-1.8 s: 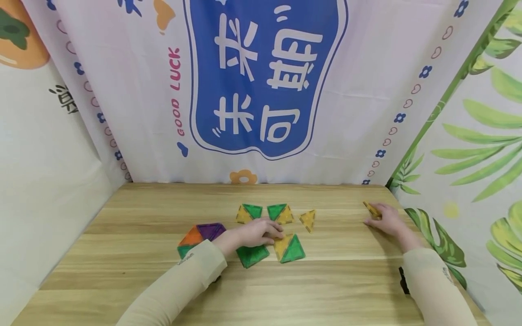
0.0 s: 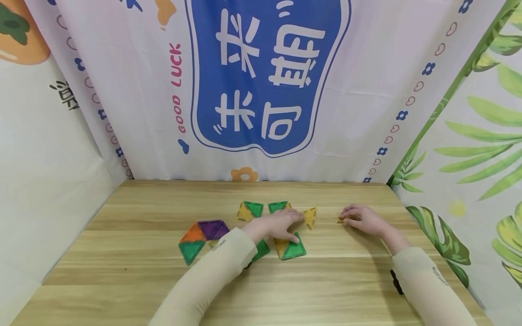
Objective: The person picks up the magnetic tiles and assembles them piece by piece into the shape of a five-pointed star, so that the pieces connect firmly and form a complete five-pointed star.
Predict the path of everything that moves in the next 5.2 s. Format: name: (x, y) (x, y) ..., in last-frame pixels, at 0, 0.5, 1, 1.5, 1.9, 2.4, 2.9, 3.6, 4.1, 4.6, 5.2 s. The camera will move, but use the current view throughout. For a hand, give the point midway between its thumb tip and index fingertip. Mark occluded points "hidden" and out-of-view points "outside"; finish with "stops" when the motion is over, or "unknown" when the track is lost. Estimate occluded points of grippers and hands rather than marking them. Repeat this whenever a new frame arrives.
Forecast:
yellow triangle tile: (343, 219) (340, 218) (342, 215) (334, 218) (324, 218) stops
green two-triangle tile pair: (261, 251) (261, 251) (261, 251) (261, 251) (261, 251) (261, 251) (261, 251) (261, 251) (261, 251) (247, 252) (252, 250)
right hand: (334, 219) (331, 217) (334, 212) (325, 217) (316, 217) unknown

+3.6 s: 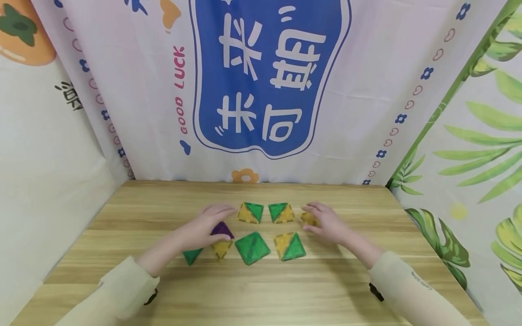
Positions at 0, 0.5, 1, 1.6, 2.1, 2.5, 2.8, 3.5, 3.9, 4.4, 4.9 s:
green two-triangle tile pair: (252, 248) (252, 248) (250, 249) (255, 248) (265, 248) stops
left hand: (227, 224) (200, 233) (203, 234) (207, 231) (206, 227) (203, 227) (204, 227) (201, 221) (207, 221) stops
right hand: (296, 217) (247, 238) (236, 250) (237, 243) (226, 247) (226, 247) unknown

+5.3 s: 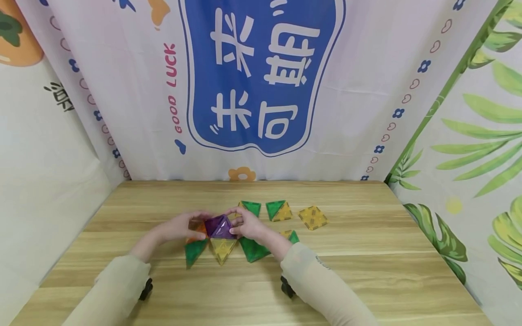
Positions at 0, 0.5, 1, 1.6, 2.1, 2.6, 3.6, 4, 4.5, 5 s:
left hand: (204, 225) (195, 240) (198, 240) (201, 238) (202, 237) (201, 237) (200, 237) (206, 236) (209, 238) (211, 239)
right hand: (221, 223) (221, 223) (222, 225) (219, 227) (218, 232) (205, 234) (220, 234) (246, 242) (249, 244) (251, 245)

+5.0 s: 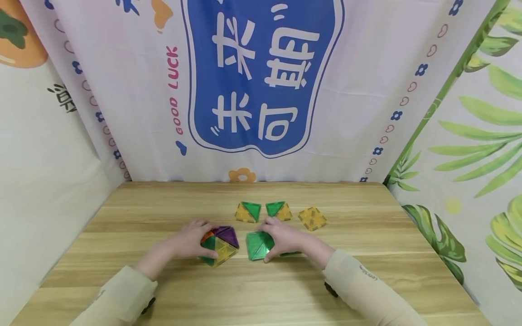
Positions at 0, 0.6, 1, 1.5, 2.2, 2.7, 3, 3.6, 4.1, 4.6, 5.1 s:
green two-triangle tile pair: (259, 245) (264, 249) (268, 248) (273, 249) (273, 249) (273, 249) (273, 250) (272, 248) (271, 247) (261, 226) (241, 215)
yellow-green tile pair: (290, 253) (290, 248) (291, 245) (298, 248) (318, 247) (316, 246) (328, 245) stops
left hand: (212, 239) (232, 245) (255, 266) (259, 263) (259, 263) (261, 250) (261, 249) (264, 244) (264, 236) (250, 215) (229, 204)
right hand: (252, 245) (258, 247) (278, 247) (285, 249) (306, 252) (291, 249) (280, 249) (272, 247) (274, 246) (262, 223) (242, 206)

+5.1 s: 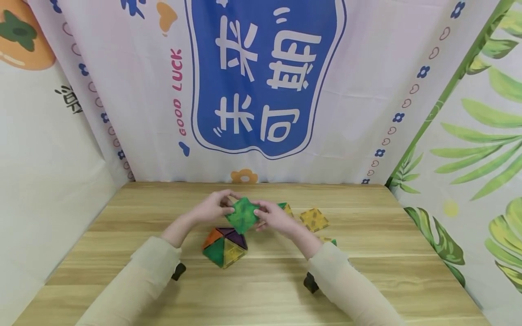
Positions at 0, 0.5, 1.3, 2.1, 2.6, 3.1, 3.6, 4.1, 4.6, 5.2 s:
multicolored five-triangle tile base: (225, 244) (225, 244) (225, 244) (229, 249) (237, 255) (248, 258) stops
green two-triangle tile pair: (243, 216) (230, 213) (225, 222) (224, 227) (228, 234) (233, 242) (233, 247) stops
yellow-green tile pair: (250, 211) (250, 211) (250, 211) (251, 210) (255, 210) (260, 216) (257, 220) (254, 216) (247, 218) (252, 224)
left hand: (231, 204) (217, 204) (213, 215) (211, 220) (216, 226) (220, 238) (224, 242) (225, 216) (235, 206) (245, 212)
right hand: (244, 207) (233, 206) (226, 214) (246, 210) (249, 210) (255, 208) (259, 212) (257, 210) (251, 211) (255, 221)

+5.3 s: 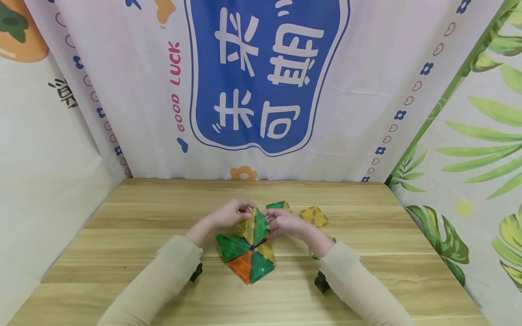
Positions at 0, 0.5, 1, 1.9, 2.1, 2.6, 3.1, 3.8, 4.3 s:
multicolored five-triangle tile base: (251, 257) (251, 257) (250, 257) (260, 253) (262, 251) stops
green two-triangle tile pair: (232, 247) (232, 247) (229, 249) (240, 261) (245, 261) stops
yellow-green tile pair: (254, 226) (255, 231) (252, 231) (245, 234) stops
yellow-green tile pair: (279, 206) (279, 206) (278, 213) (277, 211) (279, 209) (278, 205) (269, 214) (265, 212) (266, 219)
left hand: (248, 213) (247, 217) (245, 223) (236, 229) (235, 231) (235, 223) (251, 204) (251, 204) (253, 212)
right hand: (256, 223) (256, 224) (271, 206) (268, 208) (269, 206) (269, 205) (258, 213) (264, 202) (266, 211)

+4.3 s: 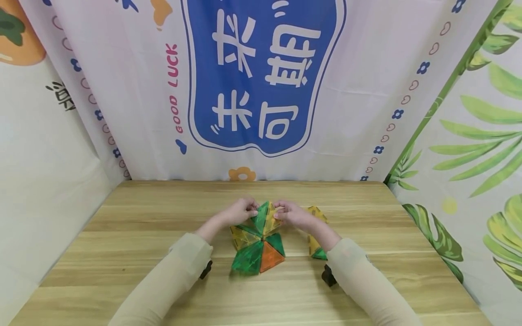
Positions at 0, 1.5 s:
right hand: (265, 211) (294, 211)

